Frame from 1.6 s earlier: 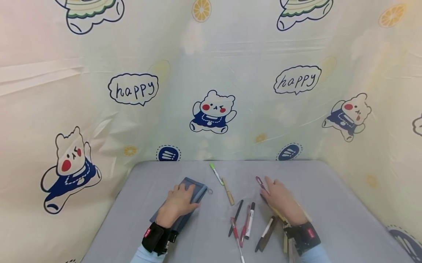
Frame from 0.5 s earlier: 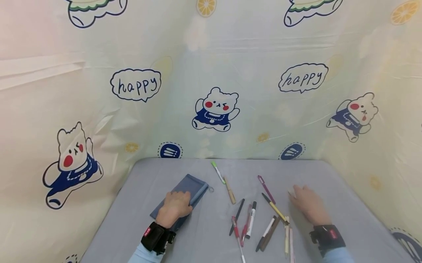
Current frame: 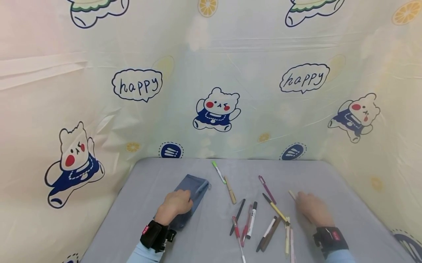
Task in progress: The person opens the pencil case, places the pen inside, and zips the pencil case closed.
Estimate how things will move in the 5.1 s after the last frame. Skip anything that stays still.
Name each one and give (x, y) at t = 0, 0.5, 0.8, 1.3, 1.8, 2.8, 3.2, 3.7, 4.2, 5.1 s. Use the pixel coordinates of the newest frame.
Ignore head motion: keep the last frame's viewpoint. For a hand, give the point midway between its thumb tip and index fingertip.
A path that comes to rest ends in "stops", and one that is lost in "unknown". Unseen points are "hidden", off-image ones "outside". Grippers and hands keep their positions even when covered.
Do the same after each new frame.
cream white pen: (296, 199) (297, 198) (296, 195) (283, 191) (267, 189) (235, 189) (222, 190) (209, 190) hidden hidden
left hand: (183, 203) (187, 200) (188, 199) (189, 197) (190, 196) stops
right hand: (295, 202) (295, 203) (291, 198) (277, 188) (260, 186) (227, 186) (215, 187) (201, 188) (203, 187) (221, 191)

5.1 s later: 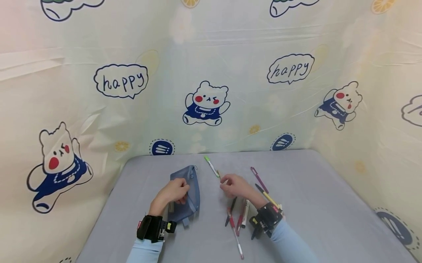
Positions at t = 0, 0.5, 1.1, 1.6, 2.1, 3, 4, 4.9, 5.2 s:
yellow and black pen: (268, 197) hidden hidden (262, 192) (262, 192) (257, 190) (233, 183) (203, 187) (201, 187)
right hand: (214, 185) (228, 186) (246, 187) (253, 191) (256, 193) (247, 186) (224, 179) (195, 182) (192, 181)

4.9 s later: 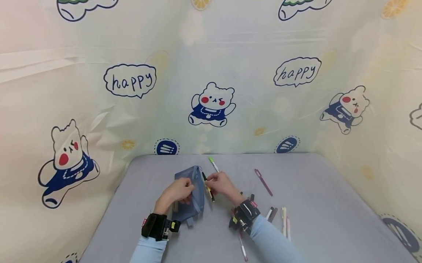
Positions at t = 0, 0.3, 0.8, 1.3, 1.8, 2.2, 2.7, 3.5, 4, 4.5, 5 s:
magenta pen: (264, 182) (264, 182) (264, 182) (264, 182) (264, 182) (264, 182) (264, 182) (266, 181) (263, 178) (250, 176) (239, 176)
right hand: (200, 183) (197, 182) (197, 181) (210, 177) (229, 171) (241, 172) (252, 175) (256, 180) (252, 177) (239, 173) (229, 173)

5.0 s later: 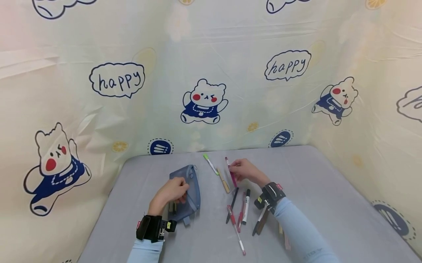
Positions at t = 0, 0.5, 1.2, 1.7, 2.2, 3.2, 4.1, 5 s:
magenta pen: (231, 172) (220, 175) (206, 183) hidden hidden hidden hidden hidden
right hand: (224, 170) (212, 172) (197, 181) (188, 182) (200, 180) (214, 178) (216, 181) (214, 177)

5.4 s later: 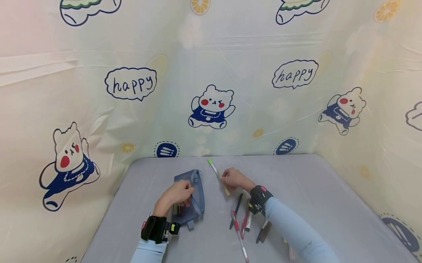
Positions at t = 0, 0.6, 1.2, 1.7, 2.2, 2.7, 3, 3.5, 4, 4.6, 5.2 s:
tan pen: (224, 184) (215, 186) (205, 189) hidden hidden hidden hidden hidden hidden hidden hidden
right hand: (216, 180) (207, 183) (197, 187) (187, 187) (195, 183) (200, 175) (204, 173) (206, 169) (207, 170) (210, 173) (210, 173)

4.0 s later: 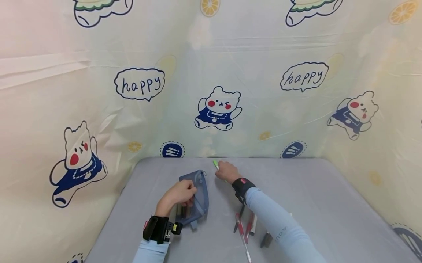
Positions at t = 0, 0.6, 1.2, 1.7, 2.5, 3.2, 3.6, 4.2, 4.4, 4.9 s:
white pen with green cap: (219, 169) (218, 170) (220, 171) (220, 171) (209, 182) hidden hidden hidden hidden hidden
right hand: (213, 172) (215, 175) (215, 174) (215, 175) (203, 186) (196, 194) (202, 198) (214, 205) (218, 206) (229, 216)

